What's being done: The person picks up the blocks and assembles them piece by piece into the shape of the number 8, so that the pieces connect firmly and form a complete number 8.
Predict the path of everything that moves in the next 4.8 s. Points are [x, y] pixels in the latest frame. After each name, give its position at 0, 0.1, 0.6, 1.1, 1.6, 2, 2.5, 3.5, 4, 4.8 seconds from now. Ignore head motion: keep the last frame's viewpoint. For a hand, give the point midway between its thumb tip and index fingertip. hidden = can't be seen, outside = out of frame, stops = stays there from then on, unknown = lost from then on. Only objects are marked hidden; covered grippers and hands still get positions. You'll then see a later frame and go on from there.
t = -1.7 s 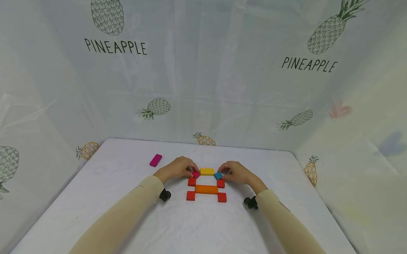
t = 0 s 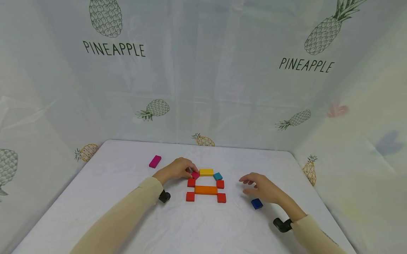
dark blue square block: [257, 204] [257, 204] [257, 204] [257, 205] [252, 206] [236, 205] [224, 208] [221, 207] stops
right hand: [244, 189] [247, 192] [260, 205] [261, 208] [255, 209] [238, 210] [225, 213] [221, 213] stops

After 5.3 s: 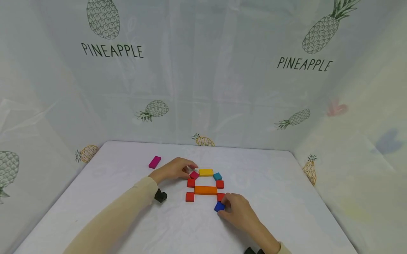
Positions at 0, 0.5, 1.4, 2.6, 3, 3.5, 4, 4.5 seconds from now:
green square block: hidden hidden [138, 198] [158, 204] [175, 206] [188, 208] [191, 208] [192, 207]
left hand: [195, 176] [174, 168] [137, 201] [157, 208] [175, 212] [188, 215] [190, 215] [192, 214]

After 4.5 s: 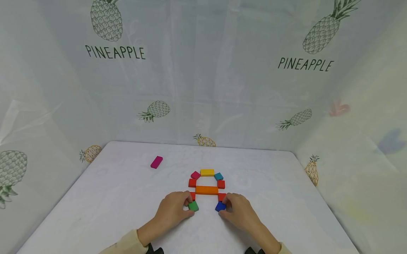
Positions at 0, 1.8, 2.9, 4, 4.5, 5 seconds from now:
magenta rectangular block: [156, 162] [156, 162] [156, 162] [158, 161] [158, 161] [168, 162]
left hand: [193, 214] [193, 213] [188, 201] [154, 163] [155, 163] [167, 166]

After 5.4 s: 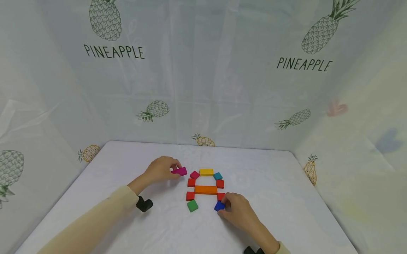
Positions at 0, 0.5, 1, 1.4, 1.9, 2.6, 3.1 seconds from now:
magenta rectangular block: [180, 171] [197, 193] [205, 206] [207, 209] stops
left hand: [179, 176] [198, 197] [208, 211] [210, 215] stops

